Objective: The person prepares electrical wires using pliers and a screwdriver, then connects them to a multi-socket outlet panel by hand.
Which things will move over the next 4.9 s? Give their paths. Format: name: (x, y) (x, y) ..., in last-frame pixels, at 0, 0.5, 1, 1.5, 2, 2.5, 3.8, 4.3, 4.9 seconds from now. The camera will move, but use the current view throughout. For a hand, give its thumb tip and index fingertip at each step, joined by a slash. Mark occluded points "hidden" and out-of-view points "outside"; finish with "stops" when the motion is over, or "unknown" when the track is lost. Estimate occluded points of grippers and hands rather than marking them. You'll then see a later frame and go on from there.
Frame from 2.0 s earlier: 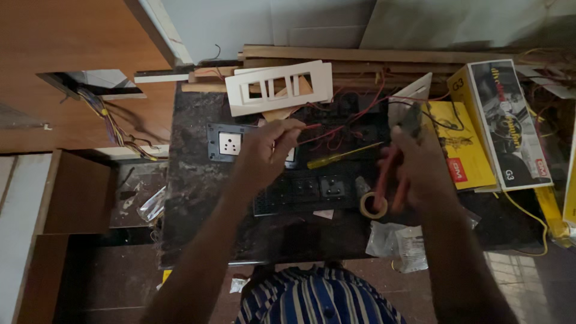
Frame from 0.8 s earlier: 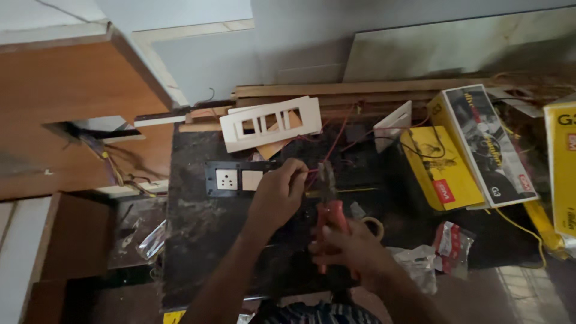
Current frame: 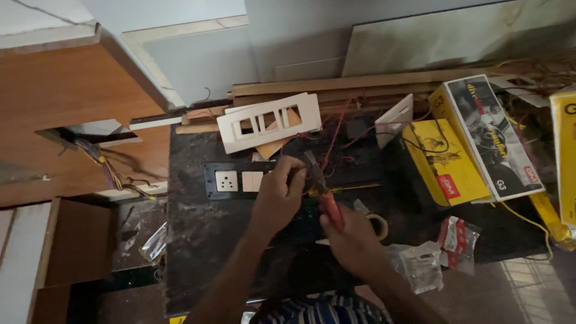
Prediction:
red-handled pliers: (326, 198) (327, 199) (334, 192) (339, 181) (370, 196) (359, 192) (371, 196) stops
yellow screwdriver: (344, 189) (344, 189) (344, 189) (344, 189) (344, 189) (344, 189) (327, 162) (301, 198) (296, 201)
long red wire: (333, 144) (332, 143) (336, 142) (353, 150) (339, 162) (344, 170) (301, 147) (300, 149) (301, 152)
left hand: (303, 171)/(302, 168) (305, 169)/(304, 169) (320, 190)/(309, 182) (313, 159)/(288, 177) (285, 165)/(285, 163) (273, 168)/(273, 160) (279, 197)/(281, 191) (279, 202)/(286, 196) (278, 202)/(281, 197)
right hand: (323, 217)/(324, 214) (325, 220)/(323, 223) (333, 212)/(337, 206) (334, 187)/(327, 194) (373, 205)/(373, 190) (350, 193)/(345, 182) (320, 177)/(319, 164) (300, 205)/(302, 200) (295, 204)/(295, 200)

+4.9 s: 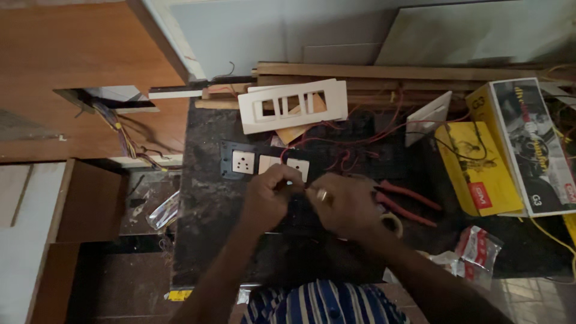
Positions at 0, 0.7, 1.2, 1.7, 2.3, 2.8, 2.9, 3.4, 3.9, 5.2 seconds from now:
yellow screwdriver: (325, 197) (343, 196) (325, 180) (338, 194) (293, 208) (304, 198) (308, 197) (304, 193) (297, 188) (235, 178)
long red wire: (324, 140) (327, 138) (322, 130) (326, 140) (316, 141) (314, 142) (315, 140) (317, 141) (308, 140) (295, 144)
left hand: (294, 189)/(298, 185) (289, 188)/(297, 183) (298, 178)/(297, 180) (296, 180)/(296, 174) (283, 183)/(288, 179) (290, 188)/(283, 173) (283, 176)/(273, 168) (293, 188)/(297, 192) (280, 184)/(285, 188) (276, 219)/(275, 218)
right hand: (312, 194)/(312, 189) (311, 186)/(316, 193) (310, 182)/(315, 180) (311, 190)/(308, 179) (296, 190)/(302, 192) (299, 193)/(302, 187) (303, 193)/(304, 187) (303, 187)/(307, 182) (292, 191)/(291, 186) (280, 181)/(287, 142)

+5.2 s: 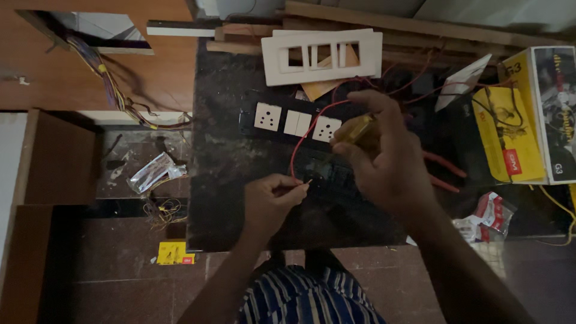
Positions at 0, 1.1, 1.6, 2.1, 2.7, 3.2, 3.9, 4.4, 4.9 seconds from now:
yellow screwdriver: (353, 135) (321, 163) (321, 164) (322, 164) (315, 159) (313, 159) stops
long red wire: (331, 106) (336, 105) (338, 106) (342, 106) (355, 103) stops
right hand: (339, 146)/(354, 100) (307, 168)/(328, 159) (331, 164)/(327, 160) (322, 174)/(334, 168) (316, 169)/(327, 154) (309, 172)/(325, 154) (310, 167)/(327, 153) (315, 171)/(328, 150) (311, 169)/(324, 153)

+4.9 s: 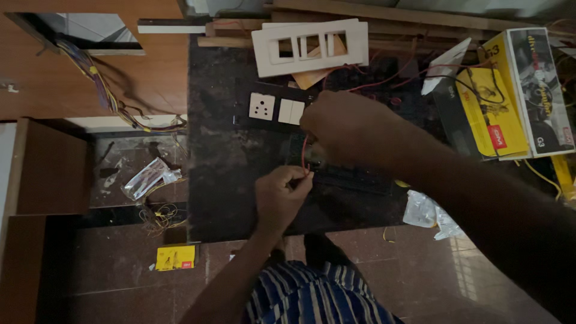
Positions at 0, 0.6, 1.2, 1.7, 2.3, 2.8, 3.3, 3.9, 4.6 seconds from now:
long red wire: (349, 90) (344, 92) (345, 92) (336, 89) (336, 89) (336, 87) (336, 86) (347, 88) (347, 90)
left hand: (310, 173)/(304, 174) (309, 171)/(305, 172) (310, 172)/(303, 173) (315, 173)/(303, 146) (318, 165)/(307, 153) (320, 162)/(310, 149) (322, 162)/(308, 150) (311, 163)/(300, 156) (313, 170)/(301, 163)
right hand: (313, 155)/(325, 140) (319, 151)/(324, 140) (323, 155)/(332, 146) (327, 151)/(326, 137) (322, 151)/(326, 136) (327, 159)/(330, 144) (327, 158)/(317, 140) (317, 159)/(322, 150) (311, 171)/(315, 160)

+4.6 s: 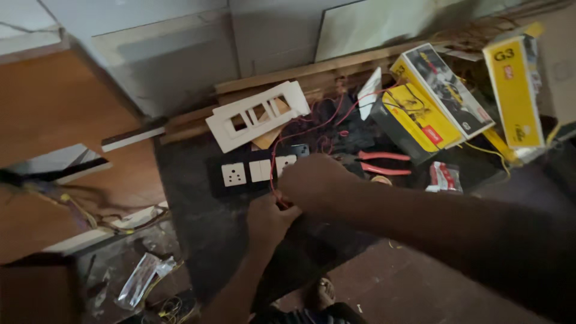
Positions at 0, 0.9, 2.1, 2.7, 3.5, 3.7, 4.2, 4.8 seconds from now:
red-handled pliers: (371, 163) (371, 163) hidden (386, 155) (381, 190) (373, 188) (370, 194) (362, 198)
yellow screwdriver: hidden (293, 214) (334, 167) (348, 166) stops
long red wire: (301, 132) (268, 133) (322, 116) (377, 93) (379, 108) (397, 101) (386, 95) (387, 101)
left hand: (299, 207)/(287, 204) (297, 204)/(286, 203) (309, 206)/(296, 204) (294, 183)/(295, 194) (304, 168)/(307, 165) (321, 168)/(318, 175) (320, 172)/(317, 175) (324, 186)/(321, 189)
right hand: (297, 208)/(297, 198) (301, 207)/(310, 201) (350, 169)/(346, 162) (388, 174)/(383, 148) (371, 220)/(358, 214) (365, 219)/(365, 225) (360, 224)/(359, 229) (354, 224)/(352, 225)

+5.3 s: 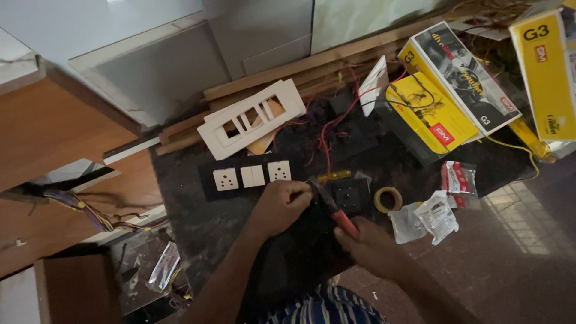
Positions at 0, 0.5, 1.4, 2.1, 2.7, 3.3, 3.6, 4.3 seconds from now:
red-handled pliers: (339, 215) (337, 223) (337, 211) (335, 212) (334, 196) (335, 193) (376, 175) (385, 171)
short red wire piece: hidden (314, 194) (315, 195) (314, 194) (308, 186) (298, 175) (304, 184) (298, 184)
left hand: (309, 196)/(305, 199) (308, 189)/(312, 195) (309, 196)/(310, 198) (308, 192)/(311, 198) (327, 191)/(296, 199) (313, 173)/(288, 193) (303, 186)/(308, 187) (296, 186)/(303, 186)
right hand: (336, 231)/(346, 234) (337, 232)/(335, 247) (338, 228)/(348, 232) (335, 230)/(343, 228) (337, 207)/(342, 208) (327, 199)/(325, 217) (375, 195)/(374, 173) (338, 183)/(333, 170)

